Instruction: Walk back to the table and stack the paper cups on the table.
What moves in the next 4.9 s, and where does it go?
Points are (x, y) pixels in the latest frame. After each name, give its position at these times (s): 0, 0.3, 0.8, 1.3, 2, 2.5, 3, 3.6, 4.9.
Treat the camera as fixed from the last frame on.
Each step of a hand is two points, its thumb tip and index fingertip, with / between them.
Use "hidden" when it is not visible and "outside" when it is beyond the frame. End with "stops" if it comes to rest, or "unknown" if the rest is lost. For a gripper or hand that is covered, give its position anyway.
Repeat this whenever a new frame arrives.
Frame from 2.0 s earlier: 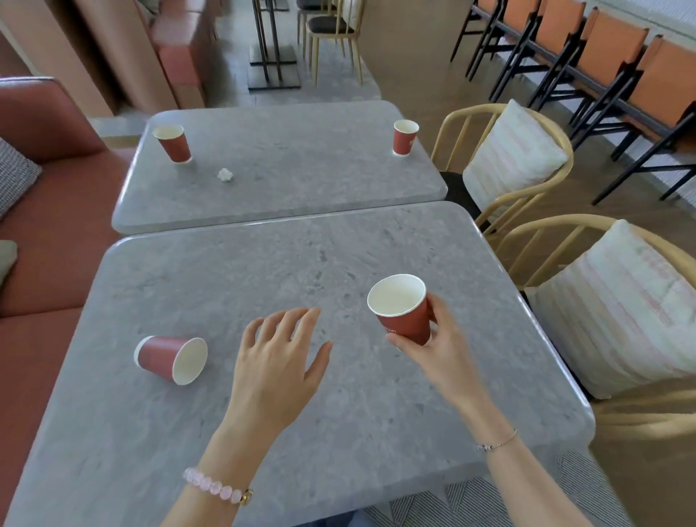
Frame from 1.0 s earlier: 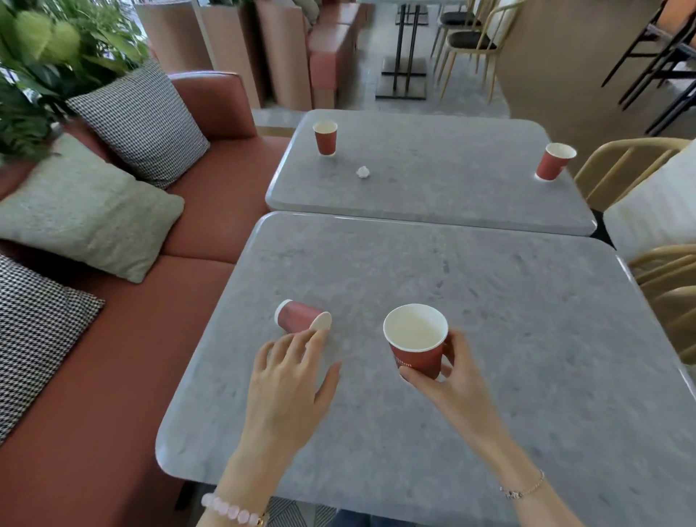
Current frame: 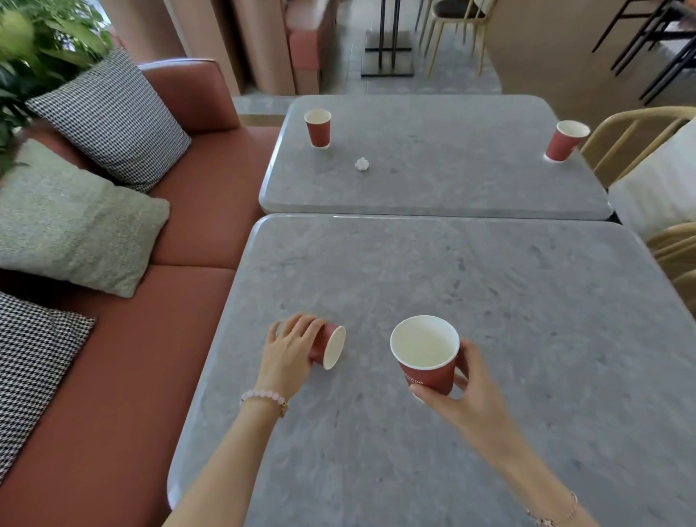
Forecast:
red paper cup: (426, 354) (430, 353) (450, 366) (485, 390) (507, 402) (568, 403) (671, 419) outside hidden
red paper cup: (325, 344) (328, 325) (409, 291) (472, 345) (505, 361) (570, 356) (684, 364) outside hidden
left hand: (307, 374)/(321, 331) (328, 353)/(314, 314) (442, 332)/(405, 280) (504, 390)/(464, 323) (463, 360)/(443, 309) (473, 354)/(456, 316) (562, 360)/(537, 312) outside unknown
right hand: (412, 392)/(432, 344) (414, 389)/(438, 340) (434, 397)/(460, 349) (455, 405)/(484, 352) (481, 417)/(518, 369) (535, 412)/(588, 369) (624, 421)/outside outside unknown

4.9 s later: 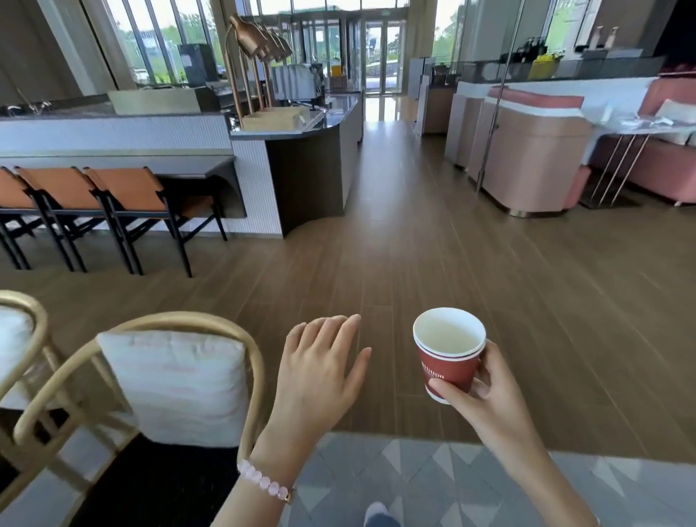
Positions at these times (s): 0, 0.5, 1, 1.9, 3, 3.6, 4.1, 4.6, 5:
red paper cup: (448, 373) (406, 215) (344, 172) (191, 155) outside outside outside outside outside
red paper cup: (449, 336) (406, 197) (340, 161) (184, 147) outside outside outside outside outside
left hand: (363, 347)/(354, 322) (358, 206)/(352, 197) (312, 172)/(304, 170) (169, 159)/(160, 159) outside outside outside outside outside
right hand: (431, 390)/(449, 341) (397, 225)/(407, 199) (340, 178)/(341, 162) (189, 160)/(185, 148) outside outside outside outside outside

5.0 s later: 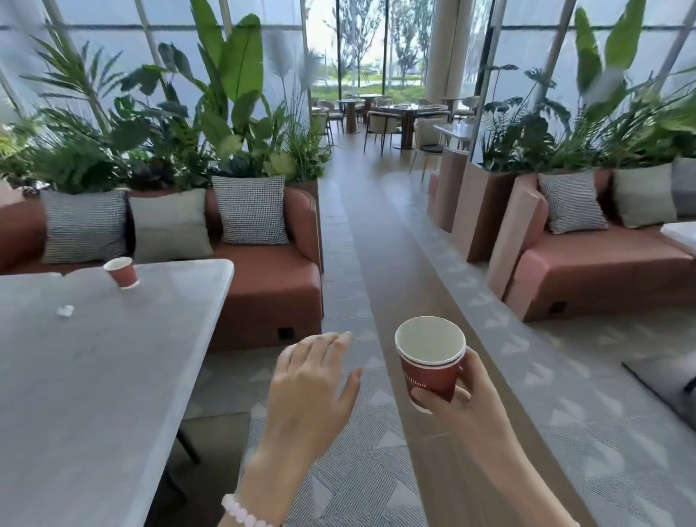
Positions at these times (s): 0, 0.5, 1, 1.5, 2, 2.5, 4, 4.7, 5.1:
red paper cup: (431, 379) (341, 265) (269, 239) (182, 225) (131, 234) (113, 231) (147, 232) (141, 238) (123, 251)
red paper cup: (430, 343) (337, 247) (262, 226) (172, 214) (116, 226) (97, 225) (137, 226) (130, 234) (108, 248)
red paper cup: (122, 273) (122, 273) (122, 273) (122, 273) (122, 273) (122, 273) (123, 277) (92, 256) (58, 244)
left hand: (356, 366)/(346, 339) (295, 272)/(286, 264) (231, 248)/(219, 247) (148, 238)/(134, 240) (107, 248)/(89, 250) (92, 244)/(73, 250) (139, 268)/(108, 272) (110, 247)/(83, 244) (81, 234)/(46, 233)
right hand: (408, 402)/(432, 349) (332, 280)/(339, 247) (267, 250)/(263, 227) (180, 236)/(174, 211) (132, 243)/(117, 224) (116, 241)/(102, 223) (144, 236)/(139, 227) (140, 244)/(131, 232) (125, 256)/(111, 248)

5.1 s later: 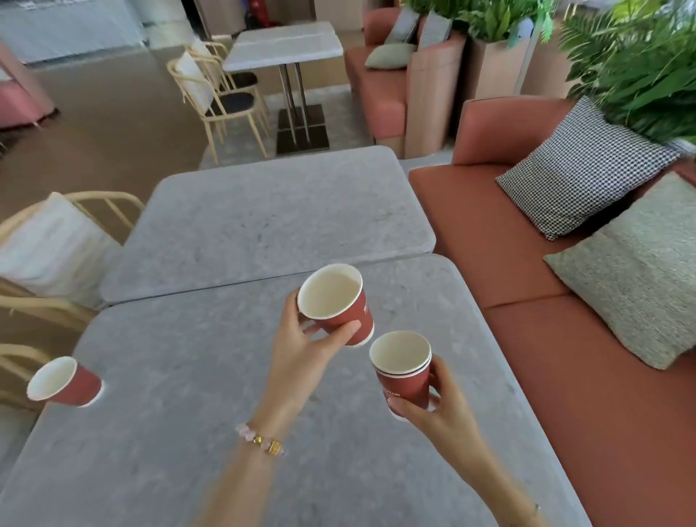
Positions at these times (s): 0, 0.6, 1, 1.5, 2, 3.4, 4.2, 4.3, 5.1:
red paper cup: (405, 386) (318, 406) (320, 402) (320, 398) (319, 391) (76, 453) (44, 429) (49, 423) (83, 411)
red paper cup: (400, 355) (316, 388) hidden hidden hidden hidden hidden hidden hidden
red paper cup: (337, 305) (292, 334) (302, 348) (322, 348) (323, 342) (118, 393) (103, 377) (109, 372) (138, 368)
left hand: (361, 328)/(327, 288) (300, 372)/(269, 318) (306, 395)/(281, 339) (269, 374)/(262, 330) (229, 368)/(232, 344) (3, 466)/(14, 439) (41, 431)/(24, 414) (55, 421)/(30, 409) (78, 384)/(41, 373)
right hand: (388, 405)/(406, 355) (302, 427)/(316, 366) (301, 419)/(312, 362) (303, 414)/(317, 356) (301, 414)/(319, 352) (60, 480)/(75, 414) (32, 450)/(46, 398) (40, 442)/(49, 394) (74, 430)/(85, 383)

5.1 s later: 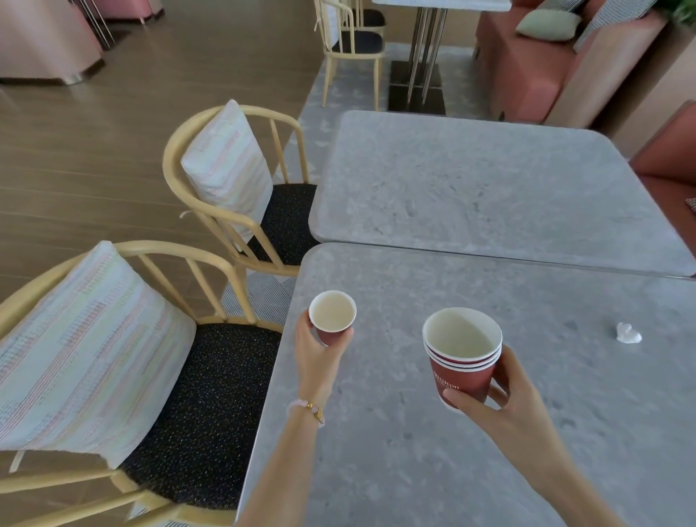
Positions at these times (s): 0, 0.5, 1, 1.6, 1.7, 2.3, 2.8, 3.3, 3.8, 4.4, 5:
red paper cup: (463, 381) (483, 409) (546, 468) (574, 467) (583, 468) (630, 479) (641, 473) (689, 475) outside outside outside
red paper cup: (462, 337) (479, 362) (534, 415) (576, 433) (589, 433) hidden hidden hidden hidden hidden hidden
red paper cup: (332, 316) (353, 323) (482, 366) (609, 403) (620, 409) (625, 421) (629, 402) (693, 402) outside outside outside
left hand: (354, 329)/(324, 306) (378, 344)/(340, 311) (529, 402)/(459, 336) (680, 467)/(572, 360) (693, 479)/(583, 371) (694, 503)/(592, 374) (598, 425)/(551, 367) (614, 424)/(571, 366) outside/(668, 411) outside outside
right hand: (445, 398)/(464, 349) (465, 430)/(483, 376) (535, 499)/(536, 423) (553, 492)/(565, 408) (563, 492)/(573, 406) (600, 500)/(613, 409) (623, 500)/(633, 410) (656, 489)/(694, 418) outside outside outside

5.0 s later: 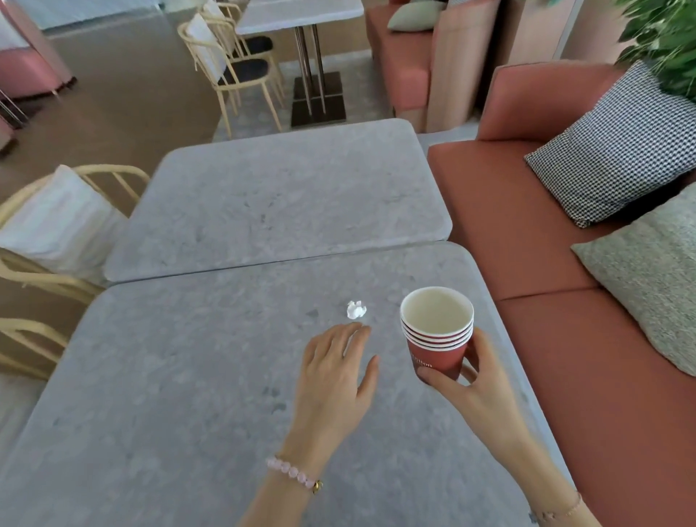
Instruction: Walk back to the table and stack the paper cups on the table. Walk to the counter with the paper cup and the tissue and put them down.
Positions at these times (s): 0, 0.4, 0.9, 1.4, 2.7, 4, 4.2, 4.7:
red paper cup: (438, 360) (428, 334) (429, 337) (437, 336) (364, 426) outside outside outside
red paper cup: (437, 313) (430, 295) (433, 301) (440, 296) (353, 365) outside outside outside
crumpled white tissue: (356, 310) (356, 310) (359, 312) (359, 296) (188, 467) hidden hidden hidden
left hand: (372, 355)/(366, 331) (355, 333)/(353, 313) (358, 320)/(360, 307) (359, 305)/(360, 290) (204, 463)/(200, 468) unknown
right hand: (418, 374)/(442, 327) (411, 344)/(433, 305) (414, 348)/(437, 310) (420, 348)/(444, 308) (345, 455)/(362, 379) outside outside outside

